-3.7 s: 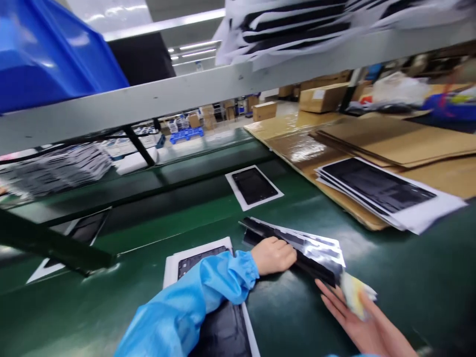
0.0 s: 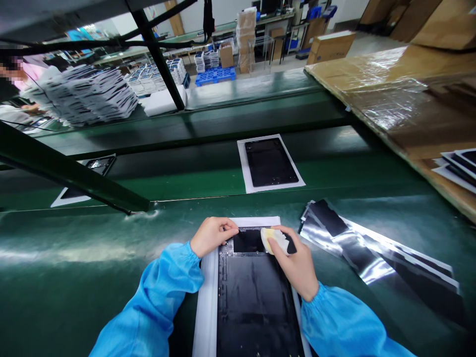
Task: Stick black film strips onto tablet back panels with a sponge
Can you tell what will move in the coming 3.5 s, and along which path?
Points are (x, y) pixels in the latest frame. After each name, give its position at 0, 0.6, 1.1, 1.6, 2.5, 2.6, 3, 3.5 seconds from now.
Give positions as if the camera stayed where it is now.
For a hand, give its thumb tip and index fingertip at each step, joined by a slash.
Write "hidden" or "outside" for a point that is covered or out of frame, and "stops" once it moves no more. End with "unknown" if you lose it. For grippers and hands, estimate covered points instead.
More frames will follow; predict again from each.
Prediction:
yellow-white sponge: (275, 240) (275, 242) (274, 243) (274, 242) (271, 238) (264, 243) (278, 246) (302, 244)
black tablet back panel on white sheet: (254, 297) (254, 297) (254, 297) (254, 297) (254, 297) (254, 297) (254, 297) (249, 283)
left hand: (236, 231)/(237, 234) (236, 235)/(237, 231) (236, 235)/(238, 232) (234, 238)/(236, 234) (229, 260)/(241, 253) (229, 259)/(241, 252) (233, 261)/(242, 252) (243, 222)/(242, 226)
right hand: (272, 238)/(272, 230) (272, 239)/(270, 232) (270, 240)/(271, 232) (271, 240)/(269, 232) (269, 238)/(266, 229) (267, 242)/(262, 233) (275, 246)/(270, 234) (300, 240)/(295, 239)

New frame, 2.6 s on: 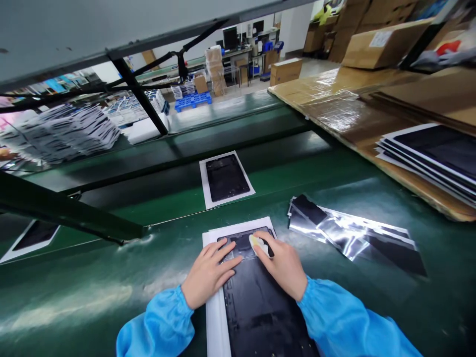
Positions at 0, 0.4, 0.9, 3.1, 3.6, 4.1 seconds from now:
yellow-white sponge: (260, 244) (273, 243) (292, 237) hidden (368, 291) (354, 284)
black tablet back panel on white sheet: (260, 302) (260, 302) (254, 288) hidden (118, 303) (118, 303)
black film strip: hidden hidden hidden hidden (313, 211) (334, 227)
clear glossy backing sheet: (327, 228) (327, 228) (327, 228) (327, 228) (327, 228) (335, 234)
left hand: (231, 267)/(241, 258) (234, 267)/(242, 257) (238, 228)/(238, 233) unknown
right hand: (262, 241)/(257, 235) (270, 244)/(264, 234) (289, 232)/(285, 234) unknown

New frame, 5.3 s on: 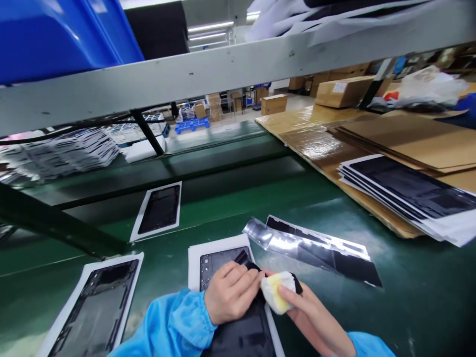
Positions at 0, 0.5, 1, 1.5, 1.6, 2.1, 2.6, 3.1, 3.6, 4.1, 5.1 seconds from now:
yellow-white sponge: (280, 291) (259, 287) (262, 260) (247, 259) (247, 259) (246, 260) (246, 259) (245, 261) (246, 261) (245, 262) (222, 264)
black film strip: (249, 264) (235, 271) (228, 260) stops
left hand: (258, 285)/(264, 278) (227, 268)/(231, 258) (213, 254)/(219, 252) (214, 257)/(219, 256) (214, 257)/(220, 256) (214, 257)/(220, 256) (214, 257)/(220, 256) (215, 259)/(220, 257) (216, 262)/(220, 257) (217, 262)/(219, 257) (210, 290)/(218, 274)
right hand: (276, 284)/(264, 271) (259, 285)/(247, 285) (256, 255)/(257, 248) (243, 256)/(244, 250) (243, 256)/(244, 250) (243, 257)/(244, 251) (243, 257)/(243, 250) (242, 260)/(242, 253) (242, 260)/(242, 254) (242, 260)/(241, 254) (224, 261)/(220, 255)

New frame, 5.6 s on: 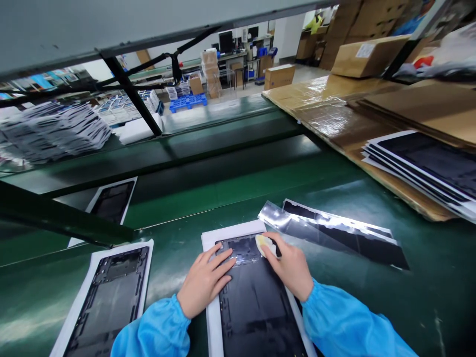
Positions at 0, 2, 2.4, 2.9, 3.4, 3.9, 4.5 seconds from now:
yellow-white sponge: (266, 245) (341, 245) (304, 236) (295, 245) (297, 263) (295, 271) (302, 277)
black tablet back panel on white sheet: (257, 302) (271, 173) (266, 168) (262, 164) stops
black film strip: (245, 249) (295, 140) hidden hidden hidden hidden hidden
black film strip: hidden hidden hidden (278, 220) (290, 226) (291, 233) (270, 257)
clear glossy backing sheet: (294, 224) (294, 224) (295, 223) (292, 228) (298, 234) (302, 239) (274, 263)
left hand: (227, 273)/(236, 260) (274, 166)/(271, 167) unknown
right hand: (261, 245)/(257, 239) (340, 239)/(333, 233) (305, 235)/(298, 232) (297, 241)/(290, 243) (292, 259)/(290, 256) (292, 267)/(288, 263) (305, 266)/(281, 254)

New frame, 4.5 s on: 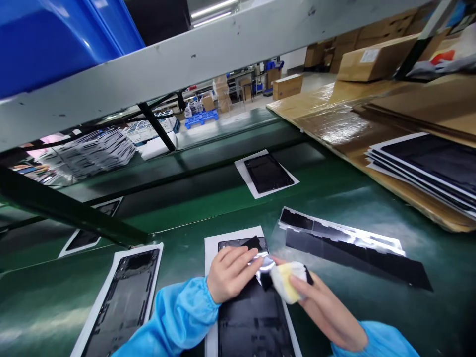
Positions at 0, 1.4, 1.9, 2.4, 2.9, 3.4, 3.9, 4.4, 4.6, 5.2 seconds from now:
yellow-white sponge: (289, 281) (261, 248) stops
black film strip: (259, 260) (243, 252) stops
left hand: (250, 266)/(264, 261) (231, 244)/(236, 244) stops
right hand: (290, 269)/(273, 259) (259, 246)/(260, 239) (259, 246)/(259, 240) (258, 247)/(258, 241) stops

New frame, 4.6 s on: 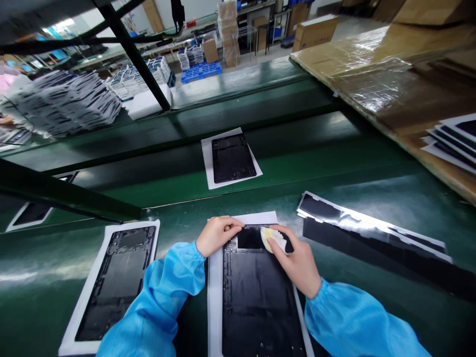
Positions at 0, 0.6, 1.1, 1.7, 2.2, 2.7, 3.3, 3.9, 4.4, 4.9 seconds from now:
yellow-white sponge: (274, 239) (272, 241) (273, 239) (276, 237) (276, 237) (275, 238) (292, 237) (281, 237) (276, 237) (275, 237)
right hand: (271, 238)/(269, 230) (271, 238)/(268, 231) (271, 238)/(269, 230) (275, 237)/(273, 229) (275, 236)/(273, 228) (274, 237)/(271, 229) (290, 235)/(291, 226) (280, 235)/(279, 227) (274, 236)/(272, 229) (274, 237)/(272, 229)

